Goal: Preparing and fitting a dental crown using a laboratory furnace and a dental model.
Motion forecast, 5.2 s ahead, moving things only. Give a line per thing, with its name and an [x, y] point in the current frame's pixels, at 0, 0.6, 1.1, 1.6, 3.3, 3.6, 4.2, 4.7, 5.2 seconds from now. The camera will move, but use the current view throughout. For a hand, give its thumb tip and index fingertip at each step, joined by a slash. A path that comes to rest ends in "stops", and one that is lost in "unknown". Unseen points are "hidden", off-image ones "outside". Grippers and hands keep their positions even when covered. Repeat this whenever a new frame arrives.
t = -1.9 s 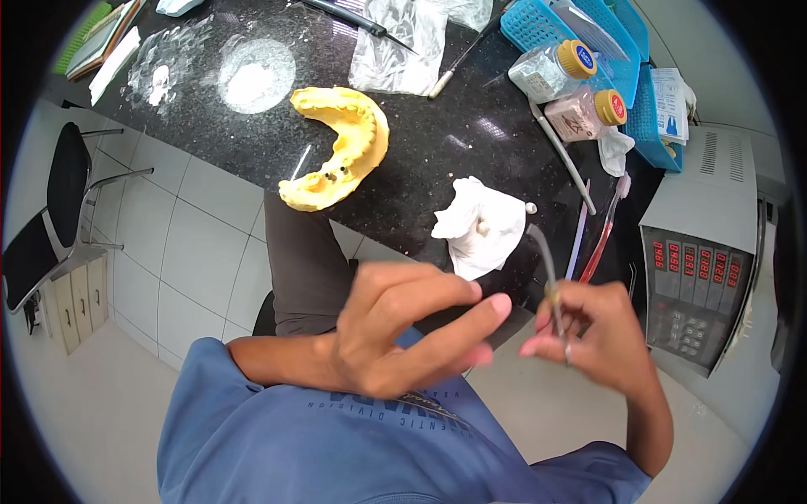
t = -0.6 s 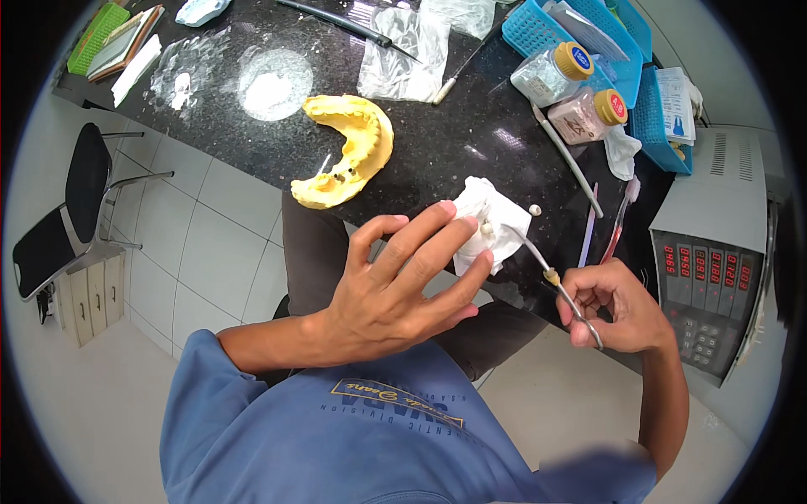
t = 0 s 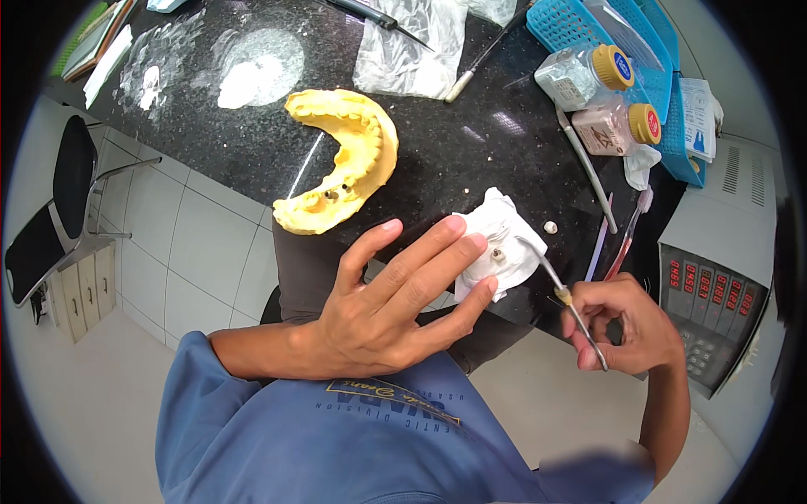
steel forceps with yellow band: [564, 295] [570, 297] [575, 295] [573, 305] [550, 306] [549, 304] [553, 301] [510, 322] [485, 321]
crumpled white tissue: [501, 244] [504, 242] [506, 242] [508, 243] [512, 245] [513, 241] [511, 244] [498, 265] [501, 264]
small ivory dental crown: [498, 255] [500, 250] [506, 250] [507, 256] [502, 249] [503, 250] [516, 244] [497, 249] [479, 244]
left hand: [454, 309]/[486, 281] [454, 308]/[491, 281] [457, 308]/[495, 281] [462, 304]/[494, 283] [472, 324]/[498, 267] [476, 320]/[494, 265] [462, 305]/[488, 265] [430, 287]/[468, 277] [451, 289]/[478, 291]
right hand: [567, 366]/[581, 336] [577, 370]/[611, 321] [585, 371]/[616, 317] [581, 382]/[617, 338] [544, 372]/[563, 348] [549, 372]/[563, 345] [552, 365]/[558, 344] [497, 377]/[487, 367] [454, 367]/[460, 362]

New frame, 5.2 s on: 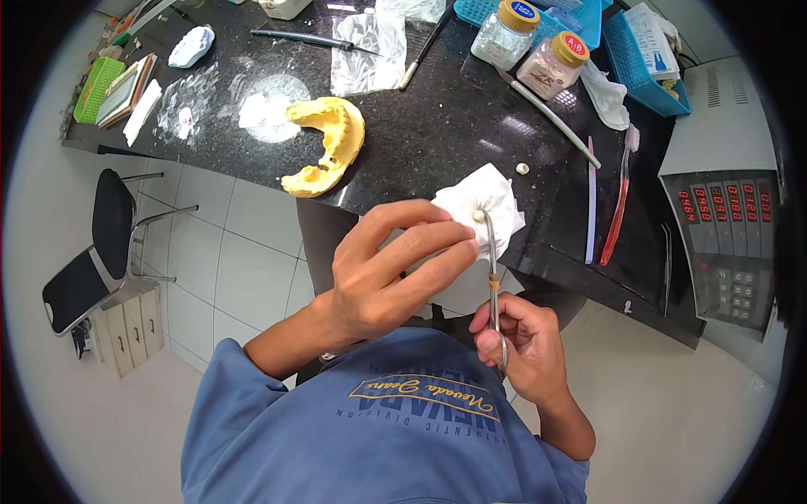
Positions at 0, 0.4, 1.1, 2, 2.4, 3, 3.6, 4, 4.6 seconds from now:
steel forceps with yellow band: [494, 282] [492, 291] [500, 304] [502, 315] [502, 316] [500, 313] [496, 318] [498, 320] [505, 318]
small ivory dental crown: [479, 215] hidden hidden hidden [482, 235] hidden hidden hidden hidden
left hand: [449, 249]/[466, 236] [455, 251]/[479, 231] [458, 259]/[479, 237] [469, 258]/[480, 241] [465, 260]/[476, 249] [473, 257]/[477, 227] [471, 260]/[465, 232] [474, 260]/[466, 231] [476, 261]/[473, 234]
right hand: [470, 330]/[479, 330] [460, 344]/[478, 332] [474, 365]/[495, 341] [478, 363]/[497, 338] [473, 368]/[493, 341] [473, 361]/[496, 334] [471, 361]/[495, 336] [471, 378]/[493, 348] [483, 375]/[501, 342]

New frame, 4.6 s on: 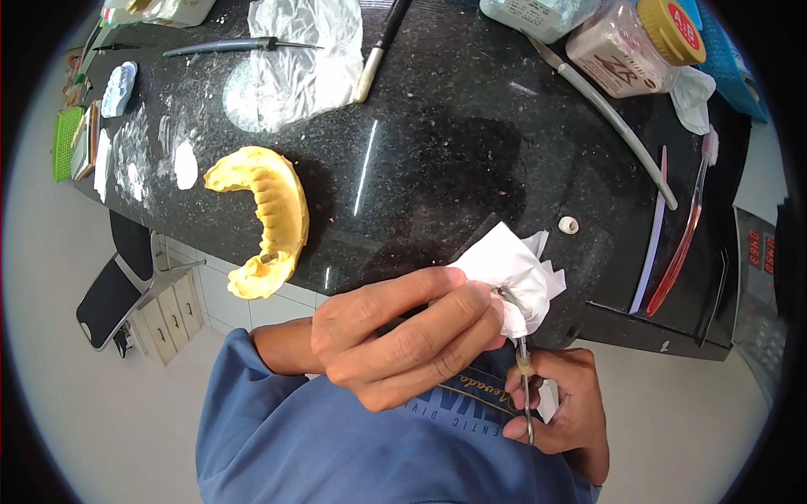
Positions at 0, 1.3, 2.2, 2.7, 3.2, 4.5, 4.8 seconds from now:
steel forceps with yellow band: [523, 363] [512, 354] [504, 363] [498, 354] [501, 340] [500, 342] [500, 348]
crumpled white tissue: [511, 275] [497, 278] [495, 277] [491, 284] [485, 286] [505, 273] [504, 276]
small ivory dental crown: hidden [491, 292] hidden hidden [479, 254] hidden hidden
left hand: [489, 321]/[486, 299] [455, 324]/[472, 323] [465, 310]/[486, 314] [485, 333]/[449, 286] [454, 291]/[417, 249] [461, 297]/[485, 283] [462, 301]/[481, 287]
right hand: [487, 427]/[514, 389] [469, 415]/[499, 384] [465, 421]/[498, 391] [459, 413]/[486, 384] [457, 406]/[483, 381] [464, 403]/[490, 382] [457, 412]/[488, 386]

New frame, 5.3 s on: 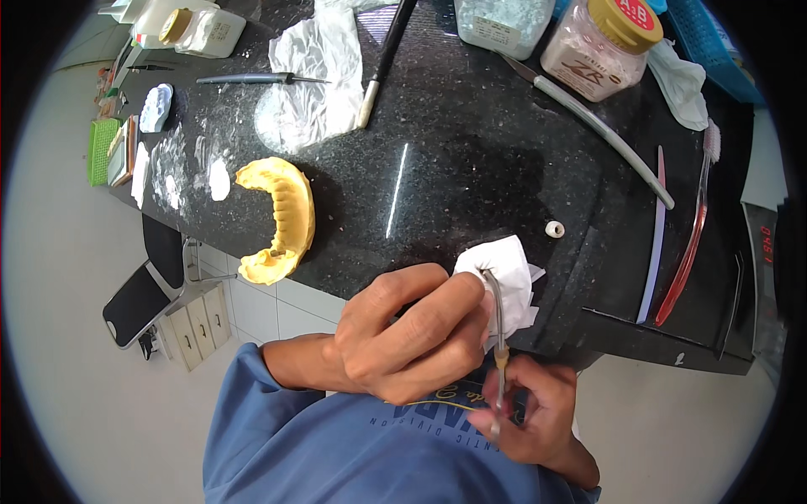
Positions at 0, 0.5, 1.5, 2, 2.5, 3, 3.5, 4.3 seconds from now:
left hand: [466, 303]/[470, 298] [468, 306]/[468, 300] [467, 312]/[476, 294] [472, 313]/[487, 295] [469, 309]/[484, 296] [469, 313]/[483, 295] [476, 317]/[471, 298] [475, 321]/[464, 296]
right hand: [460, 407]/[495, 385] [455, 402]/[491, 383] [454, 421]/[486, 391] [458, 428]/[492, 399] [468, 429]/[497, 406] [462, 430]/[490, 406] [452, 410]/[488, 389] [452, 423]/[491, 397]

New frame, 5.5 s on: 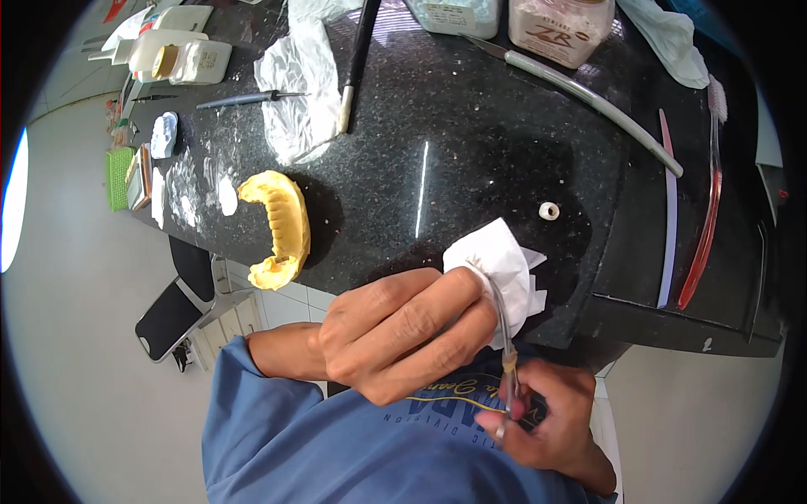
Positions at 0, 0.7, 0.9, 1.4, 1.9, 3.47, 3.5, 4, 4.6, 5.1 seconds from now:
steel forceps with yellow band: [509, 359] [510, 369] [505, 365] [508, 371] [513, 375] [671, 309] [691, 307] [737, 256] [728, 235] [737, 295]
crumpled white tissue: [498, 272] [500, 273] [499, 273] [502, 275] [504, 277] [465, 232] [466, 232] [459, 235] [454, 235] [456, 225]
left hand: [465, 305]/[477, 293] [481, 319]/[472, 294] [479, 320]/[471, 295] [481, 322]/[475, 299] [486, 321]/[475, 300] [459, 286]/[440, 252] [458, 285]/[437, 252] [459, 283]/[418, 237] [444, 276]/[440, 246] [448, 256]/[407, 200]
right hand: [473, 419]/[504, 395] [461, 426]/[494, 401] [459, 433]/[495, 401] [460, 436]/[503, 414] [465, 444]/[497, 421] [628, 367]/[650, 347] [651, 352]/[675, 330] [719, 284]/[732, 288] [715, 267]/[729, 273] [719, 211]/[721, 195]

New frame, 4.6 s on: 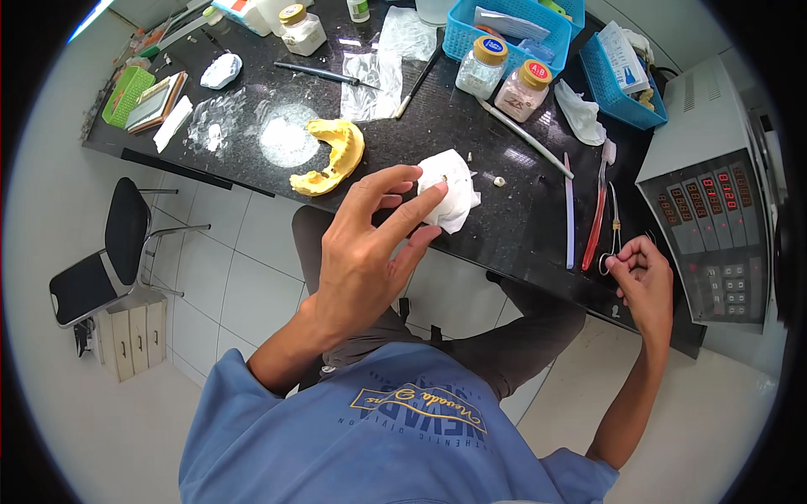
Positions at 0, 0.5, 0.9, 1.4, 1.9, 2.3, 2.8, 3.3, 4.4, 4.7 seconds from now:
crumpled white tissue: [448, 189] [448, 187] [444, 186] [443, 184] [445, 185] [444, 185] [429, 174] [417, 137] stops
small ivory dental crown: hidden hidden hidden hidden [440, 178] [440, 182] [483, 183] stops
steel tweezers: [652, 236] [652, 236] [652, 236] [656, 271] [509, 216] [493, 209] [535, 213] [625, 329] hidden hidden
left hand: [427, 227]/[445, 186] [436, 209]/[429, 161] [436, 206]/[428, 161] [441, 204]/[424, 154] [446, 210]/[424, 160] [445, 210]/[422, 161] [428, 201]/[407, 156] [447, 186]/[448, 115] [627, 392]/[659, 375] [721, 362]/[739, 339]
right hand: [611, 257]/[623, 260] [603, 202]/[603, 194] [646, 256]/[649, 246] [655, 283]/[661, 268] [536, 229]/[532, 206] [523, 224]/[514, 200] [562, 231]/[557, 205] [608, 320]/[615, 299] [747, 337]/[741, 319] [749, 329]/[742, 318]

